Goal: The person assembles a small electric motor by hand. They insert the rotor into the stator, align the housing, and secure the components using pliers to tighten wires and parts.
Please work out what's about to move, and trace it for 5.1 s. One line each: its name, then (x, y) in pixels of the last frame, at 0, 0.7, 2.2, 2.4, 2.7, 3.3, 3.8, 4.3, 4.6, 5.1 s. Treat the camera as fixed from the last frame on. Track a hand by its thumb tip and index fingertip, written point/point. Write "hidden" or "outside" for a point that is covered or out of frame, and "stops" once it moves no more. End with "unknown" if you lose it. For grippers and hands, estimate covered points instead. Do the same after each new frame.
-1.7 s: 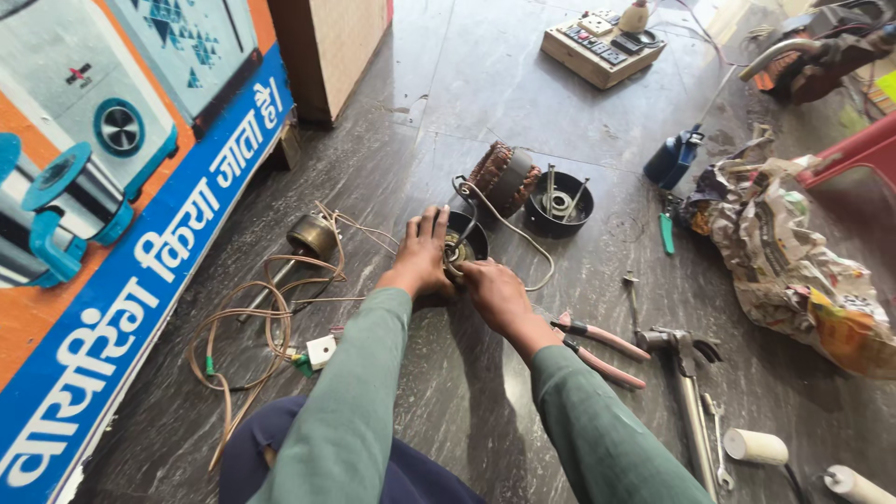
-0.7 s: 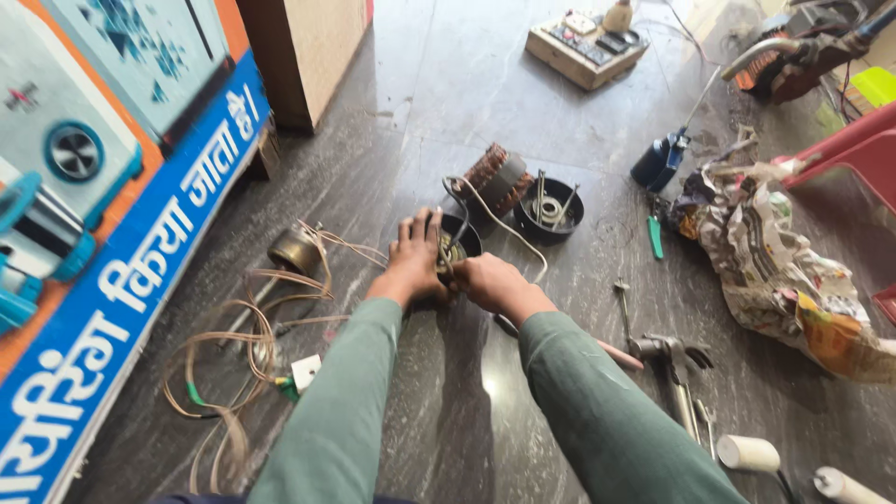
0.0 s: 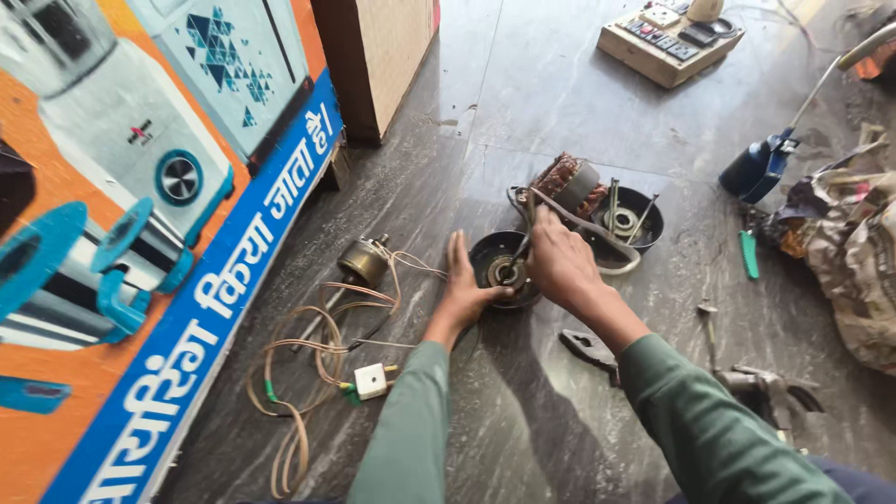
black motor end housing: (505, 270) (496, 263) (474, 247) (472, 248) (472, 246) (473, 243) (474, 241) (491, 250) (492, 257) (492, 260)
gray sleeved lead wire: (620, 248) (617, 231) (564, 216) (563, 217) (557, 215) (556, 218) (560, 216) (571, 224) (574, 227) (573, 238)
left hand: (516, 291)/(457, 224) (461, 251)/(457, 240) (436, 245)/(433, 235) (433, 245)/(430, 234) (431, 240)/(431, 232) (432, 238)/(432, 230) (437, 239)/(434, 229) (445, 255)/(445, 242) (454, 267)/(448, 251) (444, 271)/(447, 254)
right hand: (530, 241)/(532, 214) (513, 243)/(511, 237) (458, 242)/(457, 238) (454, 251)/(454, 248) (450, 246)/(453, 241) (449, 239)/(454, 237) (447, 237)/(449, 236) (467, 253)/(459, 244) (473, 258)/(460, 251) (469, 262)/(462, 254)

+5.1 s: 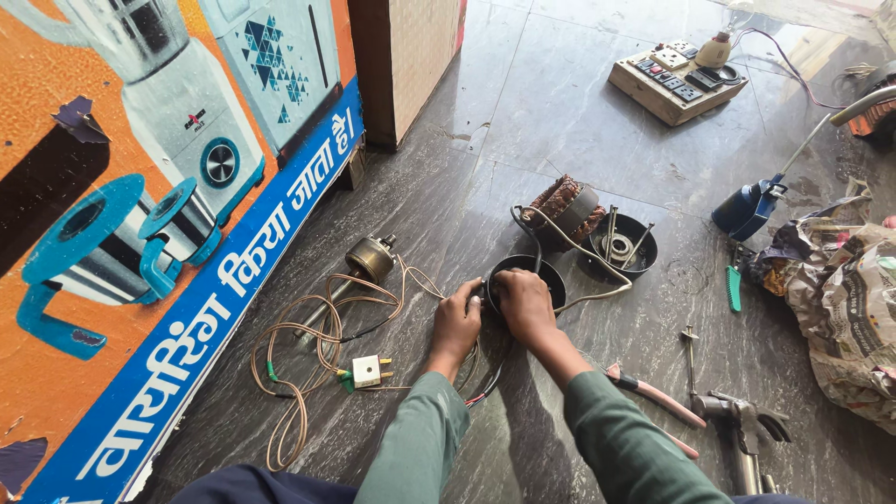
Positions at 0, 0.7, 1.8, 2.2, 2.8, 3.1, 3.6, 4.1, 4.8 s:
gray sleeved lead wire: (617, 274) (614, 280) (620, 278) (620, 283) (616, 286) (609, 288) (607, 296) (600, 298) (589, 297)
left hand: (476, 296)/(480, 278) (479, 292)/(478, 285) (480, 295)/(482, 296) (481, 294)/(477, 293) (478, 294)/(471, 295) (477, 294)/(483, 294) (479, 299)/(485, 295) (475, 295)/(478, 298) (474, 293)/(478, 293)
right hand: (502, 288)/(495, 279) (502, 292)/(497, 283) (510, 300)/(511, 281) (508, 305)/(507, 299) (515, 310)/(521, 302) (514, 303)/(516, 306) (512, 303)/(519, 302) (512, 311)/(506, 309) (501, 304)/(501, 298)

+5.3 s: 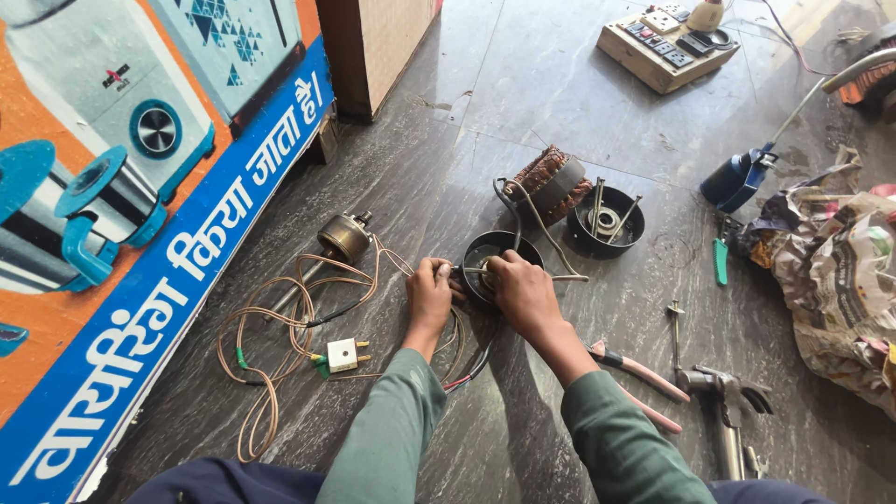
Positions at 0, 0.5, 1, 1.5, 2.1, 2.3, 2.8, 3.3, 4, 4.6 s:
black motor end housing: (503, 267) (500, 266) (497, 264) (496, 263) (500, 267) (496, 265) (490, 257) (487, 253) (486, 256) (482, 266)
gray sleeved lead wire: (566, 263) (555, 265) (549, 264) (545, 264) (548, 260) (547, 256) (543, 253) (539, 249) (532, 255) (528, 257)
left hand: (448, 261)/(450, 264) (455, 265)/(459, 267) (453, 263)/(455, 268) (455, 258)/(453, 272) (458, 266)/(456, 291) (456, 266)/(455, 291) (455, 269)/(458, 297) (453, 277)/(458, 303) (446, 271)/(454, 293) (451, 298)/(448, 321)
right hand: (498, 277)/(490, 269) (491, 275)/(489, 270) (484, 265)/(480, 260) (478, 269)/(480, 261) (469, 298)/(487, 226) (457, 284)/(471, 220) (457, 285)/(458, 218) (455, 288)/(454, 219) (454, 288)/(453, 222) (454, 301)/(452, 234)

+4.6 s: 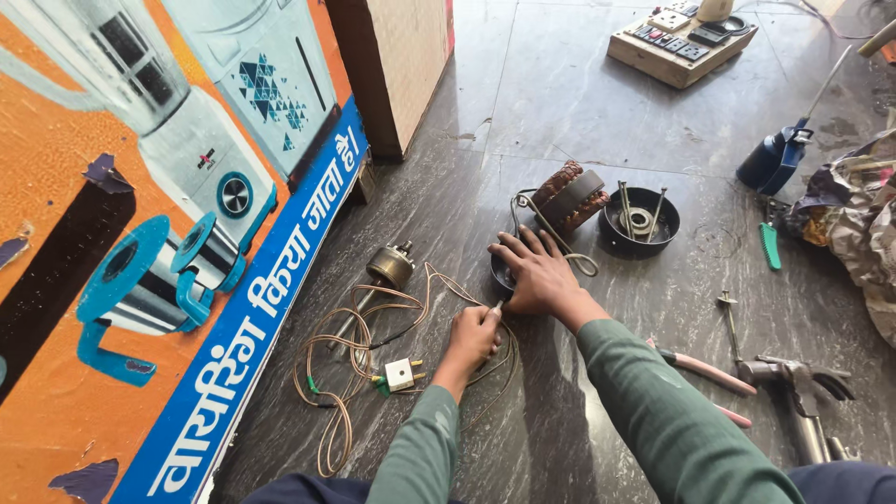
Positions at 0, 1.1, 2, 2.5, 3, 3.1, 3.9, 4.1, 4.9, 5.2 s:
black motor end housing: (526, 272) (523, 263) (518, 273) (507, 275) (487, 274) (487, 273) (493, 278) (493, 278) (499, 276) (501, 275)
gray sleeved lead wire: (571, 256) (560, 254) (546, 243) (538, 242) (469, 312) (465, 311) (520, 295) (513, 288) (528, 254) (525, 243)
left hand: (500, 307)/(500, 329) (485, 274)/(479, 284) (490, 286)/(491, 305) (488, 293)/(486, 310) (466, 319)/(464, 333) (464, 320)/(461, 335) (484, 309)/(481, 308) (485, 311)/(486, 316) (481, 311)/(481, 312) (487, 305)/(488, 308)
right hand: (504, 308)/(492, 244) (489, 287)/(489, 238) (492, 302)/(482, 243) (491, 308)/(470, 249) (475, 315)/(454, 252) (474, 315)/(453, 252) (522, 310)/(523, 290) (521, 301)/(525, 290) (460, 302)/(476, 257) (466, 286)/(482, 255)

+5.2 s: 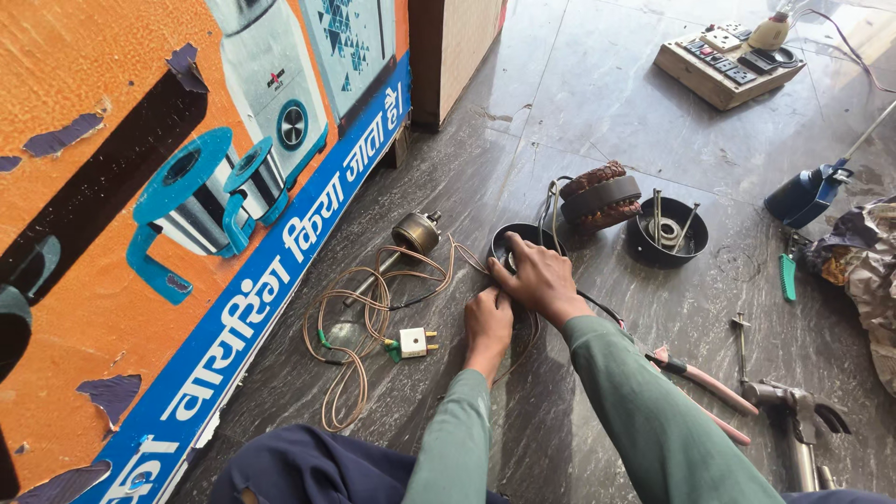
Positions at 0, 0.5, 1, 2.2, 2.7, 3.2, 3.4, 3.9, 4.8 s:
black motor end housing: (526, 258) (525, 254) (524, 254) (548, 280) (555, 277) (552, 270) (543, 273) (548, 265) (528, 283)
gray sleeved lead wire: (554, 231) (544, 233) (538, 219) (553, 237) (558, 234) (557, 231) (493, 307) (555, 231) (548, 233)
left hand: (505, 286)/(504, 289) (500, 299)/(494, 312) (495, 304)/(488, 315) (490, 344)/(494, 348) (505, 327)/(503, 332) (485, 316)/(483, 319) (463, 323)/(460, 319) (491, 318)/(491, 317) (508, 335)/(502, 334)
right hand: (492, 262)/(510, 235) (486, 260)/(504, 252) (490, 262)/(507, 249) (507, 294)/(529, 271) (516, 285)/(534, 265) (508, 290)/(524, 264) (542, 324)/(516, 273) (590, 325)/(523, 286) (522, 327)/(504, 238)

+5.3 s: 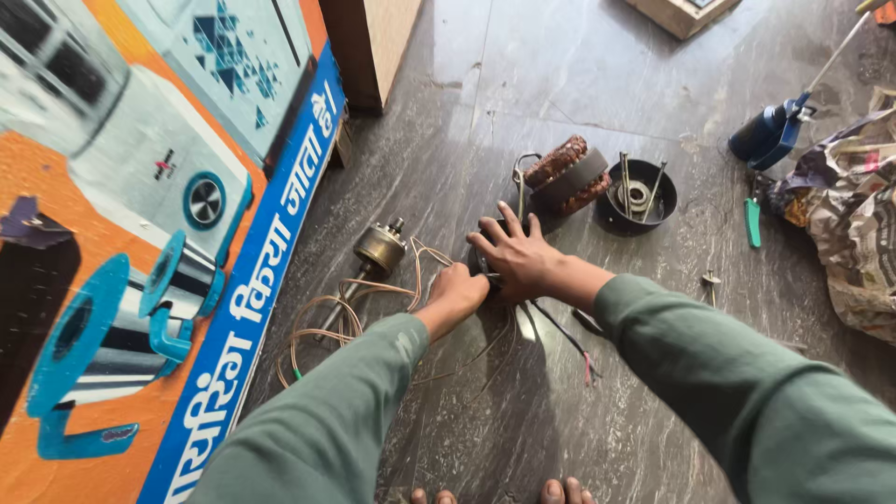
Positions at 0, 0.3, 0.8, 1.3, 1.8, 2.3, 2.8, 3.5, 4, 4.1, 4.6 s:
black motor end housing: (501, 266) (505, 250) (498, 236) (489, 240) (488, 233) (483, 229) stops
copper-wound stator: (567, 178) (567, 178) (567, 178) (567, 178) (567, 178) (567, 178) (561, 175) (562, 184) (577, 217) stops
gray sleeved lead wire: (519, 204) (515, 201) (510, 190) (497, 186) (451, 265) (466, 241) (480, 217) (474, 201) (494, 209) stops
left hand: (483, 279)/(467, 282) (466, 262)/(458, 276) (454, 258)/(456, 281) (446, 263)/(450, 288) (440, 270)/(445, 296) (432, 281)/(436, 294) (476, 243)/(455, 260) (444, 230)/(415, 227) (447, 235)/(415, 225) (448, 237)/(415, 225) (451, 222)/(418, 212)
right hand: (502, 298)/(469, 235) (479, 296)/(463, 239) (469, 278)/(454, 230) (467, 278)/(447, 227) (473, 277)/(448, 224) (455, 252)/(451, 191) (532, 164)/(580, 127) (548, 180)/(596, 142) (563, 239)/(602, 205) (564, 241)/(604, 209) (590, 237)/(627, 201)

